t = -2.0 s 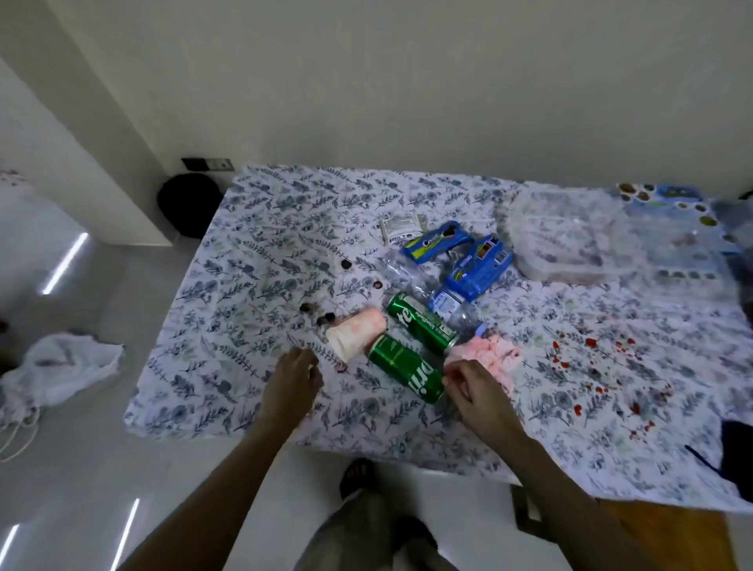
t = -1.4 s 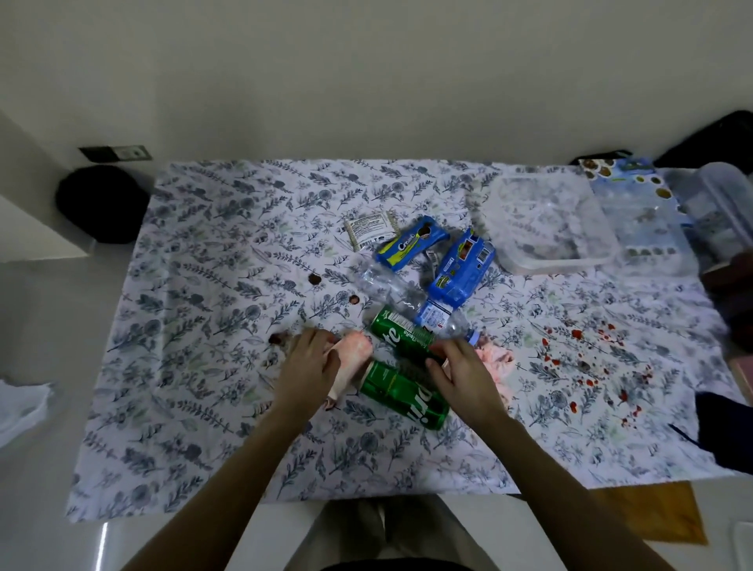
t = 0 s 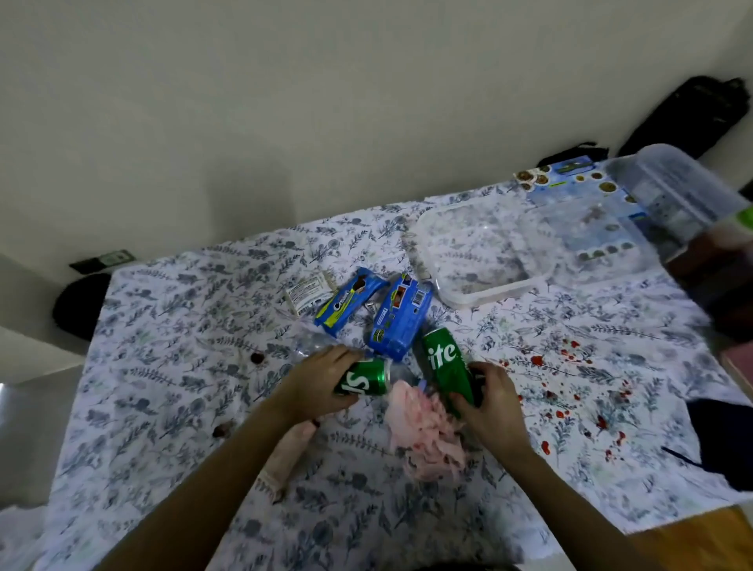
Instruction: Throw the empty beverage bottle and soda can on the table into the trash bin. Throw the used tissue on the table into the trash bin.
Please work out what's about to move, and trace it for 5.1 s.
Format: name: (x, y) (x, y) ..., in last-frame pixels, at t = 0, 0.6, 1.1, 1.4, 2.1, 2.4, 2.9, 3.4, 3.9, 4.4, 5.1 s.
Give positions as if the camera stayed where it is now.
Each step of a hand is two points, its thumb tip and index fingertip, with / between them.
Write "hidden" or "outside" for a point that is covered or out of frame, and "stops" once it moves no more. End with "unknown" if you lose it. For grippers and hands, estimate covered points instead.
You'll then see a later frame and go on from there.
green Sprite can: (448, 367) (447, 365) (451, 364) (449, 352) (178, 452) outside outside outside (88, 532) hidden hidden
green Sprite can: (353, 378) (350, 393) (359, 396) (346, 387) outside outside outside outside (91, 570) hidden hidden
clear plastic bottle: (359, 357) (364, 366) (370, 364) (363, 349) (64, 498) outside outside outside outside hidden hidden
left hand: (360, 395)/(362, 354) (355, 424)/(371, 341) (360, 416)/(375, 338) (360, 402)/(355, 319) outside/(40, 532) outside outside outside (84, 553)/(89, 555) (124, 528)/(122, 532) outside
right hand: (451, 398)/(471, 369) (451, 392)/(469, 360) (452, 389)/(473, 368) (447, 378)/(467, 356) (169, 483)/(197, 435) outside outside outside (93, 531)/(118, 524) (132, 513)/(149, 513) outside

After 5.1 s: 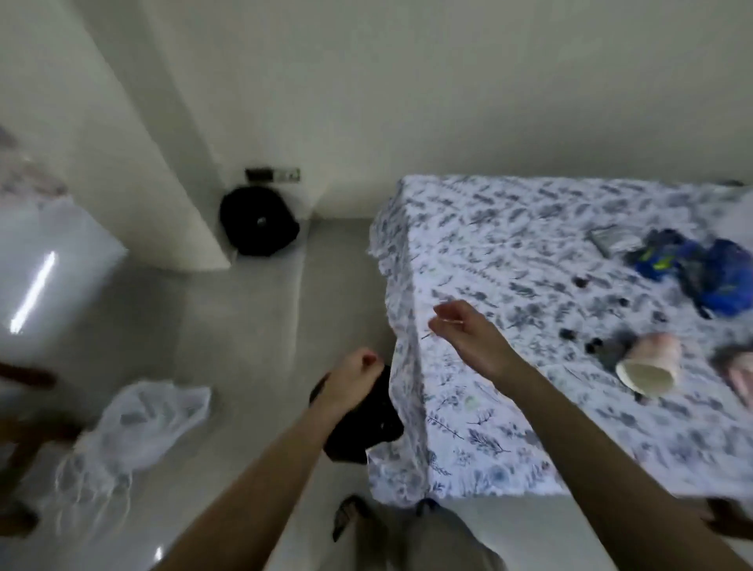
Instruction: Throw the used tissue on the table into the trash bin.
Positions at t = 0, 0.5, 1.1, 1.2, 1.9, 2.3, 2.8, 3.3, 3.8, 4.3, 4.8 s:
pink paper cup: (649, 363) (649, 363) (649, 363) (649, 363) (641, 362) (647, 350) (681, 360) (673, 373) (655, 364) (561, 380) (407, 449)
crumpled pink tissue: (741, 377) (741, 377) (741, 377) (741, 377) (741, 377) (698, 372) (717, 396) (689, 394) (706, 383) (603, 373) (471, 427)
left hand: (389, 366)/(390, 372) (722, 425)/(709, 432) outside (742, 381)/(732, 374) (704, 371)/(646, 339) (721, 354)/(657, 326) outside/(693, 331) outside/(699, 348) (751, 361)/(692, 343) (648, 377)/(608, 365) (439, 468)/(410, 459)
right hand: (444, 321)/(445, 312) outside outside outside outside (750, 380)/(749, 337) outside outside outside (666, 355)/(660, 347) (480, 424)/(474, 408)

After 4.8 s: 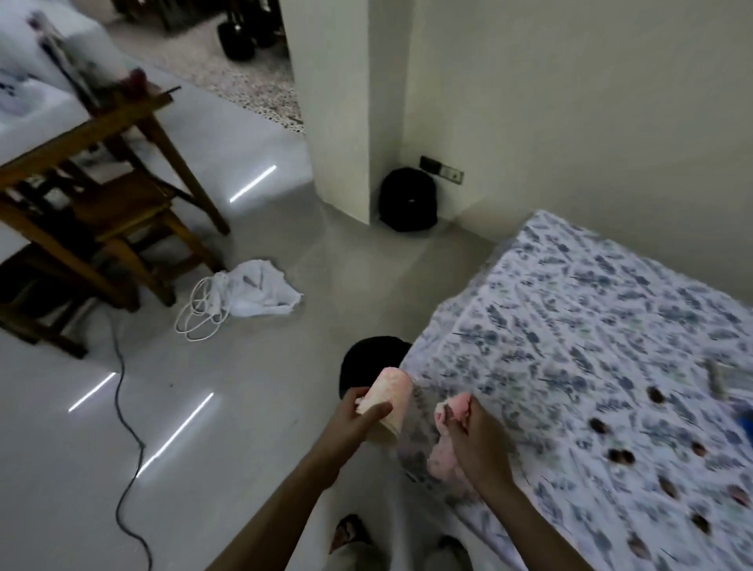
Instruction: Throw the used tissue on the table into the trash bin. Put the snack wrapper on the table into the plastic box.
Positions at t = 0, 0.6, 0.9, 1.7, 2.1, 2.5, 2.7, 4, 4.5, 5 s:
pink paper cup: (386, 403) (350, 377) (346, 391) (384, 399) (384, 399) hidden hidden hidden hidden hidden
crumpled pink tissue: (449, 436) (390, 382) (376, 388) (386, 379) (386, 379) hidden hidden hidden hidden hidden
left hand: (386, 402)/(374, 388) (351, 345)/(342, 352) (341, 352)/(336, 358) (349, 349)/(352, 354) (387, 298)/(388, 305) (486, 383)/(487, 390) (554, 458)/(546, 464) outside outside outside
right hand: (444, 408)/(451, 399) (383, 334)/(387, 343) (366, 341)/(376, 349) (373, 352)/(385, 353) (401, 317)/(408, 313) (509, 449)/(519, 447) (581, 565)/(589, 558) outside outside outside

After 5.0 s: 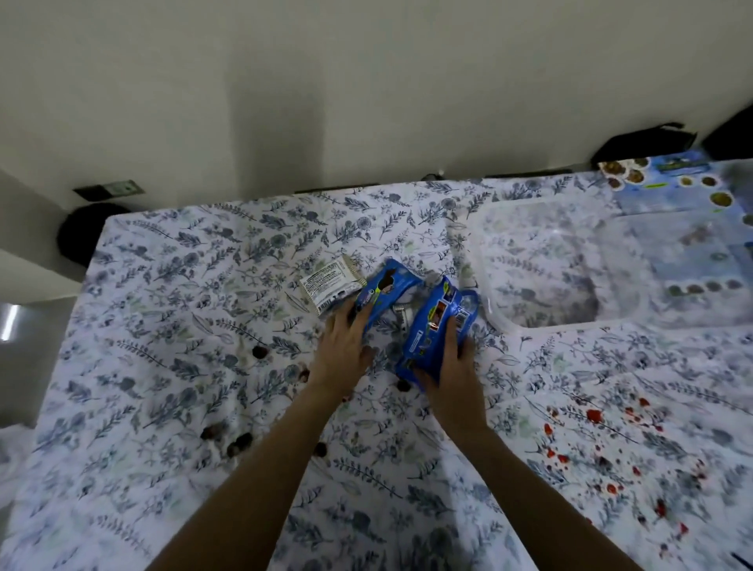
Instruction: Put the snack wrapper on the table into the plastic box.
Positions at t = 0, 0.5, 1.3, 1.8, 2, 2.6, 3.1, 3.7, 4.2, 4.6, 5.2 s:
slim blue and yellow snack pack: (381, 294) (381, 301) (431, 270) (530, 259) (522, 259) stops
large blue snack pack: (438, 331) (437, 335) (518, 282) (559, 280) (567, 272) stops
small white snack packet: (332, 284) (332, 284) (332, 284) (332, 284) (332, 284) (326, 279) (371, 315) (499, 237) (551, 278) (552, 275) (542, 277)
small white snack packet: (405, 318) (405, 318) (405, 318) (405, 318) (405, 318) (408, 336) (414, 335) (541, 284) (576, 296) (576, 286) (587, 293)
left hand: (370, 346)/(366, 302) (363, 344)/(363, 314) (418, 281)/(419, 262) (533, 289)/(532, 269) (531, 297)/(522, 302) (355, 295)/(356, 270) (373, 326)/(372, 299) (509, 245)/(509, 215) (538, 289)/(547, 266) (544, 298)/(549, 269) (528, 303)/(515, 280)
right hand: (413, 367)/(453, 318) (397, 370)/(452, 326) (501, 297)/(540, 261) (554, 283)/(582, 264) (574, 294)/(562, 279) (414, 328)/(409, 295) (409, 348)/(416, 314) (545, 297)/(557, 262) (591, 298)/(593, 269) (583, 291)/(602, 257) (638, 324)/(681, 289)

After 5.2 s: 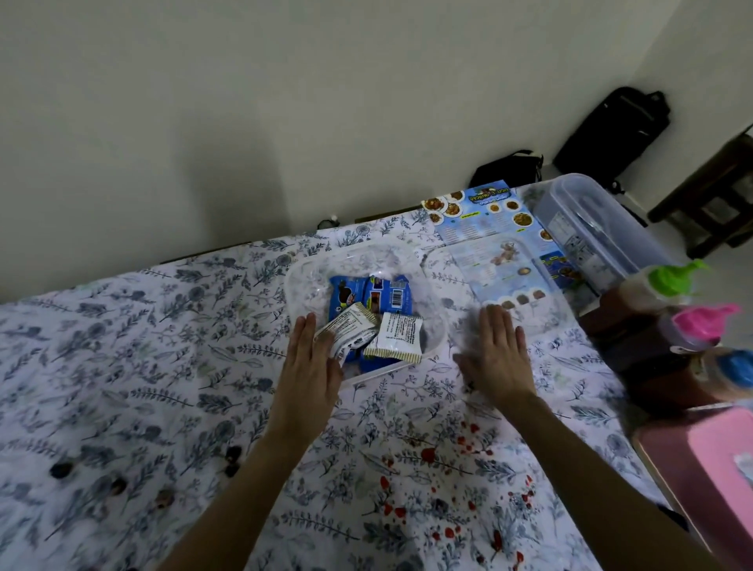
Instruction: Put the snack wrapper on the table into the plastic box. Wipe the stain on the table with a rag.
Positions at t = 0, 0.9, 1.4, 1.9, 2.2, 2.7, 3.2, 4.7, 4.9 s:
clear plastic lid: (497, 288) (415, 287) (367, 307) (369, 311) (366, 312) (363, 308) (371, 292) stops
dark rag: (644, 537) (644, 537) (644, 537) (644, 537) (644, 537) (644, 537) (644, 537) (281, 467) (258, 425)
left hand: (334, 357)/(329, 332) (323, 351)/(327, 330) (318, 335)/(292, 302) (314, 325)/(296, 299) (311, 323)/(294, 298) (305, 332)/(286, 293) (379, 392)/(388, 370) outside/(158, 542) outside
right hand: (460, 349)/(488, 309) (394, 332)/(404, 314) (373, 343)/(378, 314) (422, 315)/(435, 285) (419, 311)/(430, 281) (406, 307)/(429, 273) (482, 426)/(485, 387) (278, 488)/(274, 435) (249, 445)/(258, 398)

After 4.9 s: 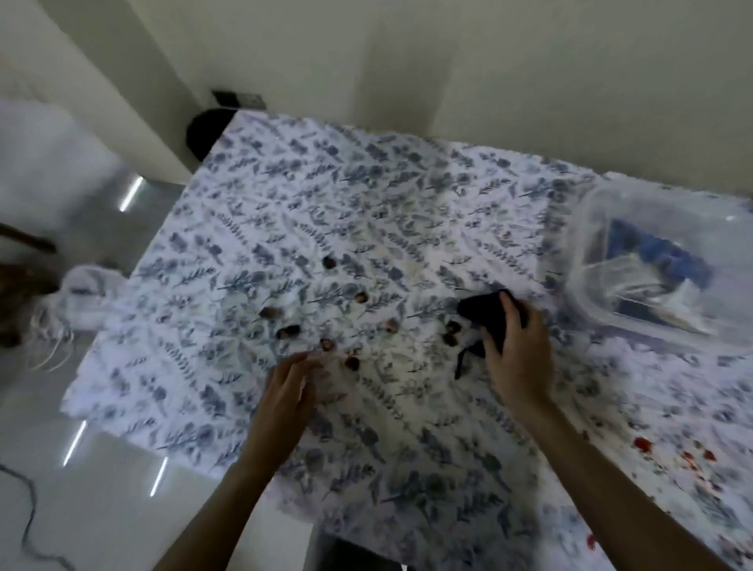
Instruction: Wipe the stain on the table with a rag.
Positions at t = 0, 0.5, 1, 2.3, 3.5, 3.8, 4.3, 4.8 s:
dark rag: (491, 318) (437, 317) (277, 292) (258, 257) (353, 373) (295, 353) (162, 292) (308, 327)
small brown food scraps: (335, 330) (335, 330) (297, 328) (288, 329) (288, 329) (288, 329) (208, 305) (186, 310)
left hand: (310, 384)/(314, 363) (197, 331)/(191, 305) (173, 319)/(165, 294) (175, 320)/(165, 293) (173, 319)/(164, 295) (170, 322)/(163, 297) (144, 319)/(150, 297) (140, 320)/(148, 294)
right hand: (480, 329)/(504, 297) (442, 326)/(483, 310) (294, 305)/(331, 282) (285, 263)/(292, 235) (385, 386)/(420, 367) (333, 363)/(369, 353) (206, 299)/(224, 272) (357, 340)/(372, 312)

